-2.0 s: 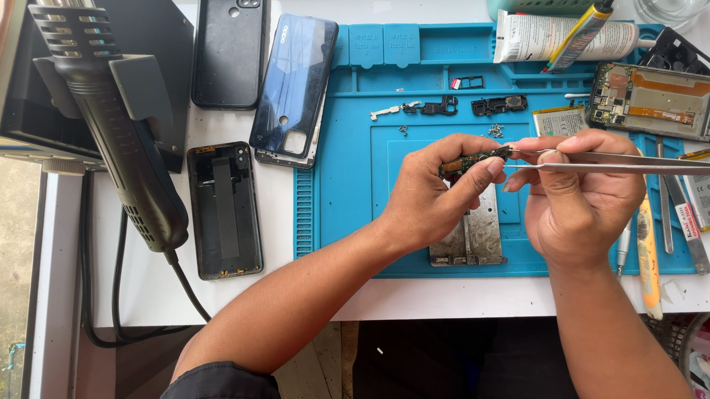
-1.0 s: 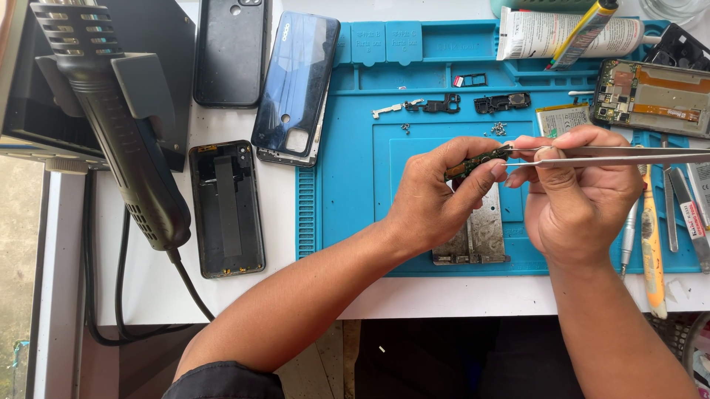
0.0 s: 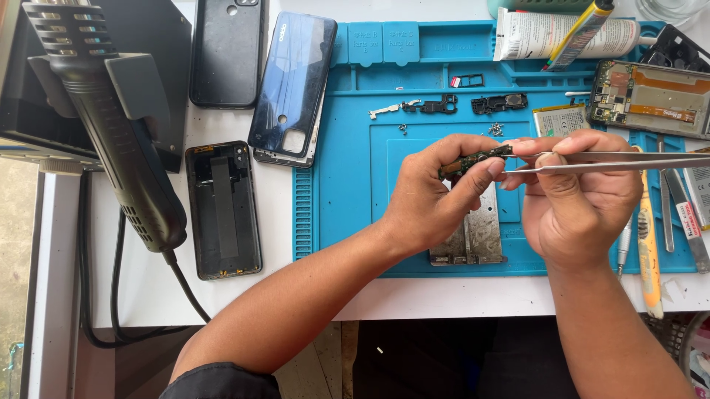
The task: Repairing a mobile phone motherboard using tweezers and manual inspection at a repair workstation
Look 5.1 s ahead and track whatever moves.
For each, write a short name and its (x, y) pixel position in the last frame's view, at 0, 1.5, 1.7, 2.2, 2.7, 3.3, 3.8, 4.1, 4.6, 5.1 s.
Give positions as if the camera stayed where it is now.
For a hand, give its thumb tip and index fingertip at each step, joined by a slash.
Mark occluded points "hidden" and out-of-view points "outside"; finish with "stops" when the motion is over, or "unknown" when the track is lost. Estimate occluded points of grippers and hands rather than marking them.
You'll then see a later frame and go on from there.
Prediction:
right hand: (544, 159)/(566, 146) (543, 152)/(566, 144) (540, 152)/(565, 143) (535, 154)/(554, 145) (544, 152)/(568, 144) (537, 153)/(555, 142) (534, 153)/(549, 144) (541, 155)/(563, 142) (537, 153)/(559, 143) (533, 155)/(548, 145)

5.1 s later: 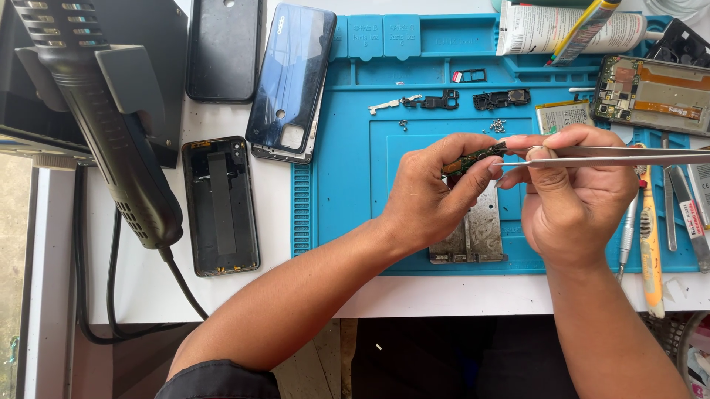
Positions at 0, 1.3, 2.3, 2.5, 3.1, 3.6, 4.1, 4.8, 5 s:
metal tweezers: (610, 157) (611, 148) (597, 135) (592, 134) (588, 131) (592, 131) (597, 128) (638, 120) (646, 121)
right hand: (535, 151)/(551, 142) (534, 153)/(546, 143) (545, 148)/(552, 136) (547, 146)/(552, 141) (552, 149)/(561, 134) (568, 137)/(574, 125) (583, 135)/(588, 121) (609, 134)/(605, 112) (612, 135)/(605, 117)

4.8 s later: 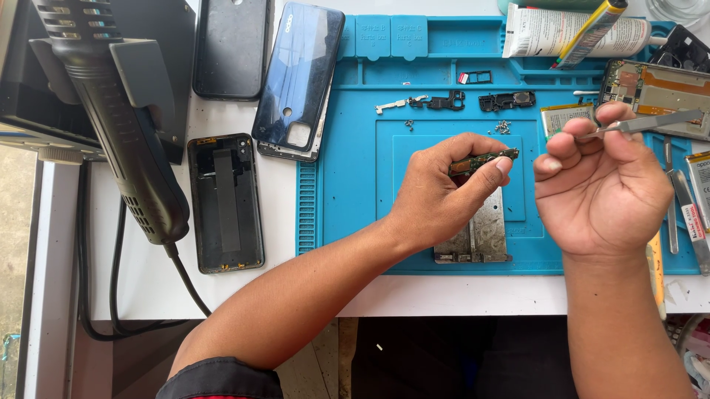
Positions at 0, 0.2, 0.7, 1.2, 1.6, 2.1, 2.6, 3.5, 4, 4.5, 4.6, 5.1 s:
small green circuit board: (484, 161) (485, 161) (485, 163) (487, 163) (488, 162) (488, 163) (491, 166) (490, 168) (492, 167) (494, 167) (493, 167) (497, 137)
metal tweezers: (638, 124) (646, 125) (641, 128) (654, 128) (668, 139) (637, 161) (609, 154) (558, 171) (566, 167) (575, 171) (569, 175) (568, 176)
left hand: (506, 164)/(508, 157) (506, 165)/(508, 158) (508, 167)/(510, 159) (509, 168)/(513, 157) (509, 166)/(512, 158) (509, 166)/(512, 158) (513, 173)/(514, 163) (508, 174)/(511, 163) (507, 174)/(513, 158) (509, 174)/(513, 157) (509, 175)/(512, 159) (506, 153)/(482, 157)
right hand: (609, 138)/(605, 116) (612, 139)/(605, 121) (598, 136)/(611, 116) (624, 132)/(625, 114) (638, 149)/(651, 130) (593, 175)/(638, 135) (545, 156)/(538, 147) (528, 147)/(528, 156) (542, 148)/(537, 161) (537, 151)/(528, 151) (534, 152)/(527, 156) (532, 156)/(526, 167)

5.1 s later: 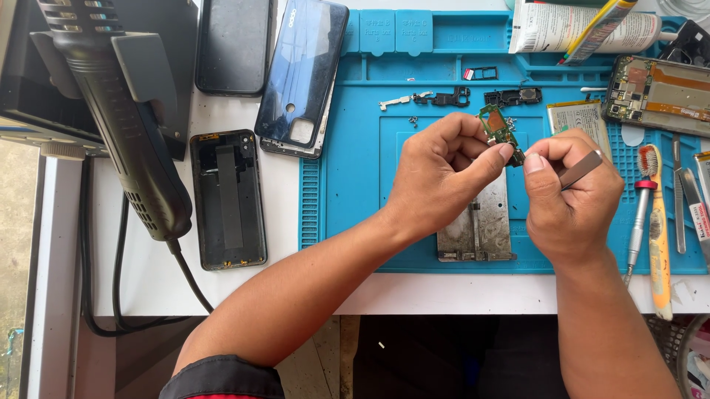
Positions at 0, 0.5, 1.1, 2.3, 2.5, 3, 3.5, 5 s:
small green circuit board: (500, 134) (503, 128) (509, 129) (501, 127) (499, 126) (514, 146) (502, 157) (480, 245)
metal tweezers: (572, 174) (564, 168) (543, 165) (586, 171) (579, 160) (692, 115) (639, 190) (625, 212)
left hand: (509, 150)/(485, 154) (502, 144)/(493, 164) (508, 156)/(497, 165) (494, 142)/(497, 160) (493, 141)/(493, 162) (510, 159)/(499, 178) (492, 166)/(487, 169) (531, 181)/(507, 194)
right hand: (536, 154)/(530, 165) (521, 161)/(513, 173) (516, 153)/(518, 175) (542, 150)/(527, 167) (532, 153)/(547, 141) (682, 145)/(689, 131) (645, 226)/(649, 193) (505, 256)/(504, 229)

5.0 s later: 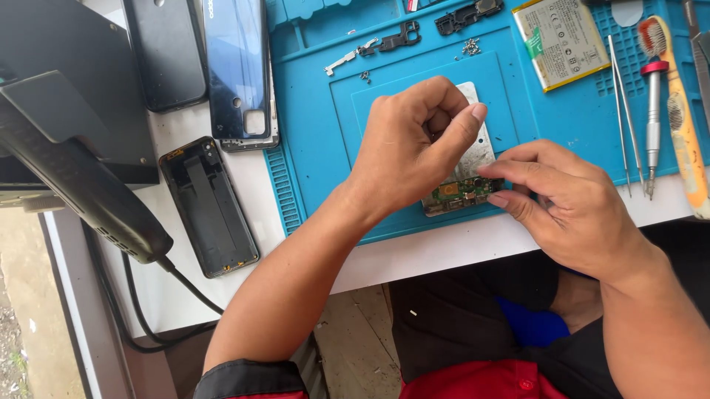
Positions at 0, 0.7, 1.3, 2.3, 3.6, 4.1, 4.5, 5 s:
small green circuit board: (461, 193) (493, 158) (507, 151) (519, 156) (515, 164) (521, 162) (524, 160) (517, 161)
left hand: (481, 110)/(462, 132) (430, 220)/(422, 193) (441, 206)/(436, 198) (441, 202)/(436, 193) (465, 204)/(459, 185) (490, 196)/(480, 184) (495, 194)/(486, 182) (496, 121)/(493, 113)
right hand: (491, 198)/(483, 169) (512, 177)/(515, 145) (519, 172)/(527, 142) (527, 177)/(539, 153) (525, 180)/(533, 158) (529, 177)/(538, 156) (534, 178)/(541, 156) (540, 170)/(536, 146)

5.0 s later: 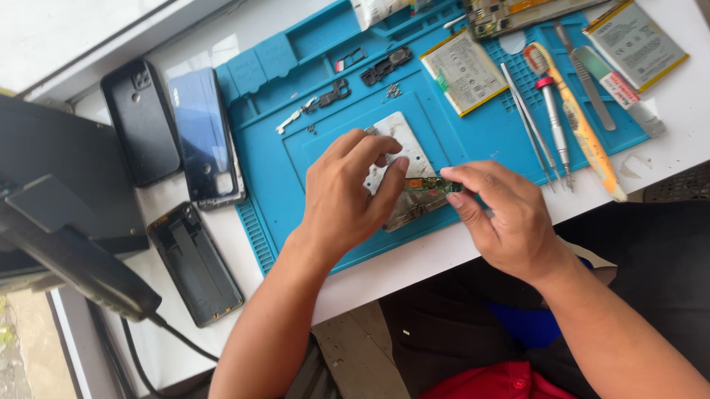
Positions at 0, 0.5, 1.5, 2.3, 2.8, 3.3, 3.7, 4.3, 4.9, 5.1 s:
small green circuit board: (433, 185) (412, 203) (405, 210) stops
left hand: (401, 158)/(399, 151) (391, 206)/(390, 207) (386, 207)/(382, 217) (384, 202)/(379, 210) (381, 185)/(384, 171) (388, 197)/(390, 187) (389, 207)/(398, 202) (387, 208)/(403, 204) stops
right hand: (452, 190)/(445, 171) (431, 203)/(421, 182) (424, 209)/(417, 185) stops

